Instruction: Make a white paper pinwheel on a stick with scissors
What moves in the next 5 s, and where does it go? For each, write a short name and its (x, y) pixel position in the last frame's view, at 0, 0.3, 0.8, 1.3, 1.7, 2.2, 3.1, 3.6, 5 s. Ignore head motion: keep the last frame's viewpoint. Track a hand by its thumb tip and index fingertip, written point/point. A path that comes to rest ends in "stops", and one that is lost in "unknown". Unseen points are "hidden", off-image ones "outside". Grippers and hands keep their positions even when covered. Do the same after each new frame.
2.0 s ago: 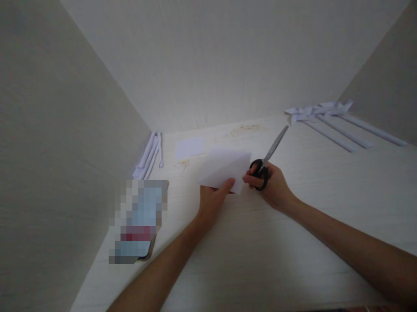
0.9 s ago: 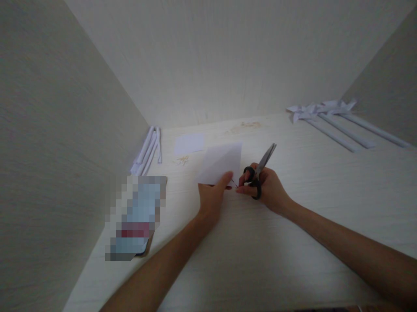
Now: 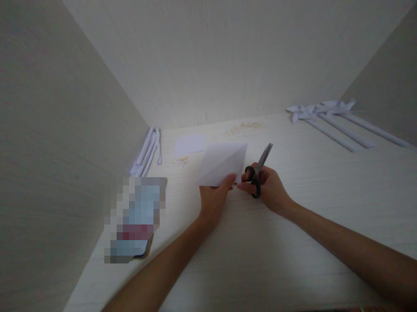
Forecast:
white creased paper square with slits: (223, 165) (224, 165) (226, 165) (223, 166) (201, 160) (214, 157) (208, 162) stops
black-handled scissors: (258, 169) (258, 168) (257, 168) (257, 167) (245, 172) (256, 177) (250, 191) stops
left hand: (235, 174)/(229, 175) (236, 175)/(230, 173) (237, 175)/(232, 173) (233, 174)/(230, 173) (211, 164)/(211, 168) (229, 161)/(230, 164) (223, 162)/(226, 166) stops
right hand: (237, 189)/(248, 180) (238, 187)/(249, 179) (237, 184)/(249, 179) (237, 183)/(249, 178) (239, 186)/(248, 195) (251, 188)/(254, 201) (249, 204)/(268, 219) stops

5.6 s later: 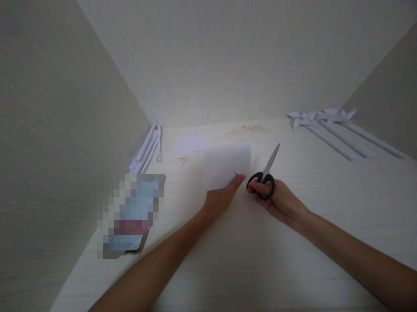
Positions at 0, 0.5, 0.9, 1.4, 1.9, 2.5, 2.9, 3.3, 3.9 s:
white creased paper square with slits: (227, 166) (233, 167) (233, 167) (233, 167) (236, 164) (232, 167) (239, 161) (239, 160) (234, 157)
black-handled scissors: (266, 173) (268, 172) (269, 172) (268, 172) (272, 169) (283, 167) (270, 171) (271, 168) (270, 176)
left hand: (243, 175)/(238, 185) (246, 179)/(242, 191) (248, 179)/(245, 183) (247, 177)/(246, 182) (214, 158)/(227, 160) (234, 170)/(230, 164) (241, 165)/(236, 162) (248, 172)/(242, 166) (244, 168)/(236, 163)
right hand: (250, 183)/(251, 185) (251, 183)/(253, 181) (249, 188)/(252, 184) (249, 187)/(250, 186) (253, 182)/(255, 181) (263, 171)/(268, 175) (250, 183)/(252, 186) (252, 180)/(252, 185) (245, 190)/(249, 188)

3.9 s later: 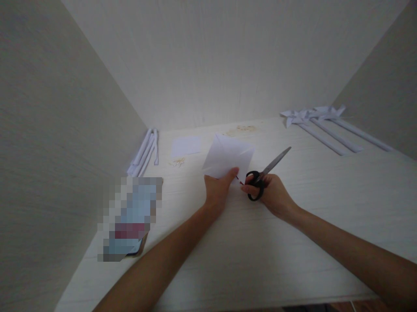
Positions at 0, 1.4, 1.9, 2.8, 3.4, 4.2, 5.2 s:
white creased paper square with slits: (228, 158) (230, 161) (205, 158) (225, 162) (230, 165) (230, 164) (200, 162)
black-handled scissors: (263, 174) (264, 171) (244, 183) (262, 169) (261, 168) (262, 168) (242, 187)
left hand: (238, 167)/(231, 163) (243, 171)/(239, 171) (219, 158)/(218, 160) (241, 171)/(238, 180) (244, 175)/(241, 183) (244, 176)/(242, 180) (213, 160)/(218, 164)
right hand: (240, 189)/(244, 186) (244, 182)/(247, 185) (240, 190)/(247, 206) (245, 184)/(245, 181) (245, 182)/(247, 183) (245, 183)/(251, 188) (238, 200)/(255, 208)

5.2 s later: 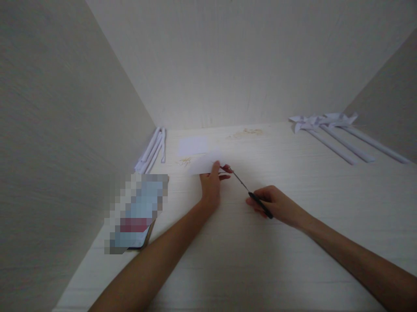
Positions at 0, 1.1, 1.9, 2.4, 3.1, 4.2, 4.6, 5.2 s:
white creased paper square with slits: (207, 162) (207, 162) (207, 161) (241, 163) (238, 165) (244, 166) (240, 163) (237, 162)
black-handled scissors: (248, 190) (248, 192) (248, 188) (266, 171) (266, 172) (288, 161) (267, 170) (265, 174)
right hand: (243, 202)/(260, 212) (243, 203)/(261, 213) (244, 202)/(258, 209) (253, 180)/(252, 186) (250, 187)/(252, 189) (268, 168)/(272, 171) (252, 182)/(260, 192) (248, 191)/(251, 190)

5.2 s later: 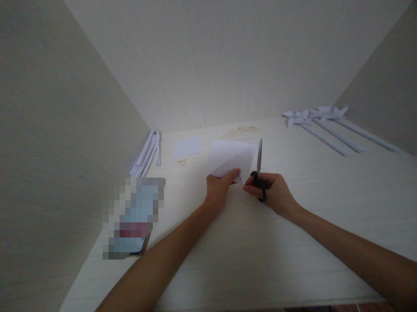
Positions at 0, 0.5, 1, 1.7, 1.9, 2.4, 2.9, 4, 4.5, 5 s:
white creased paper square with slits: (231, 161) (232, 160) (233, 162) (210, 157) (205, 156) (207, 157) (206, 157) (233, 159) (236, 161) (238, 162)
black-handled scissors: (259, 172) (260, 169) (261, 168) (247, 181) (244, 188) (244, 188) (244, 188) (259, 168) stops
left hand: (240, 169)/(237, 170) (242, 170)/(239, 173) (243, 173)/(240, 173) (221, 160)/(221, 161) (216, 159)/(218, 160) (218, 159)/(218, 160) (218, 159)/(218, 160) (243, 173)/(239, 179) (245, 175)/(241, 178) (216, 157)/(228, 159)
right hand: (243, 189)/(247, 188) (244, 185)/(249, 186) (245, 180)/(254, 190) (242, 190)/(255, 202) (240, 199)/(258, 207) (240, 199)/(258, 208) (240, 200)/(257, 208) (247, 184)/(248, 182) (245, 184)/(247, 185) (246, 186)/(250, 188)

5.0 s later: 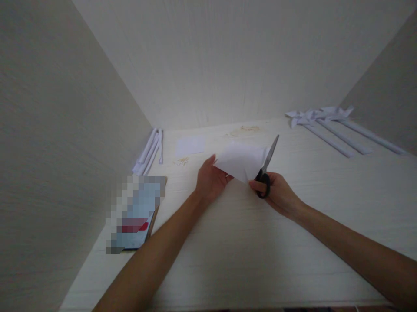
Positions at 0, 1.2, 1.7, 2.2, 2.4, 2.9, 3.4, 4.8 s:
white creased paper square with slits: (240, 161) (230, 156) (235, 160) (237, 159) (237, 160) (236, 167) (205, 157) (209, 158)
black-handled scissors: (265, 168) (268, 166) (263, 173) (262, 170) (262, 170) (265, 170) (245, 189) (245, 190)
left hand: (219, 155)/(230, 157) (239, 164)/(234, 158) (246, 169)/(241, 172) (247, 170)/(242, 172) (248, 171)/(243, 171) (248, 172)/(246, 175) (218, 156)/(216, 159) (221, 157)/(220, 159)
right hand: (248, 185)/(253, 188) (249, 178)/(250, 177) (244, 188)/(249, 188) (245, 184)/(251, 188) (246, 182)/(253, 189) (248, 180)/(253, 187) (240, 201)/(259, 209) (240, 200)/(257, 209)

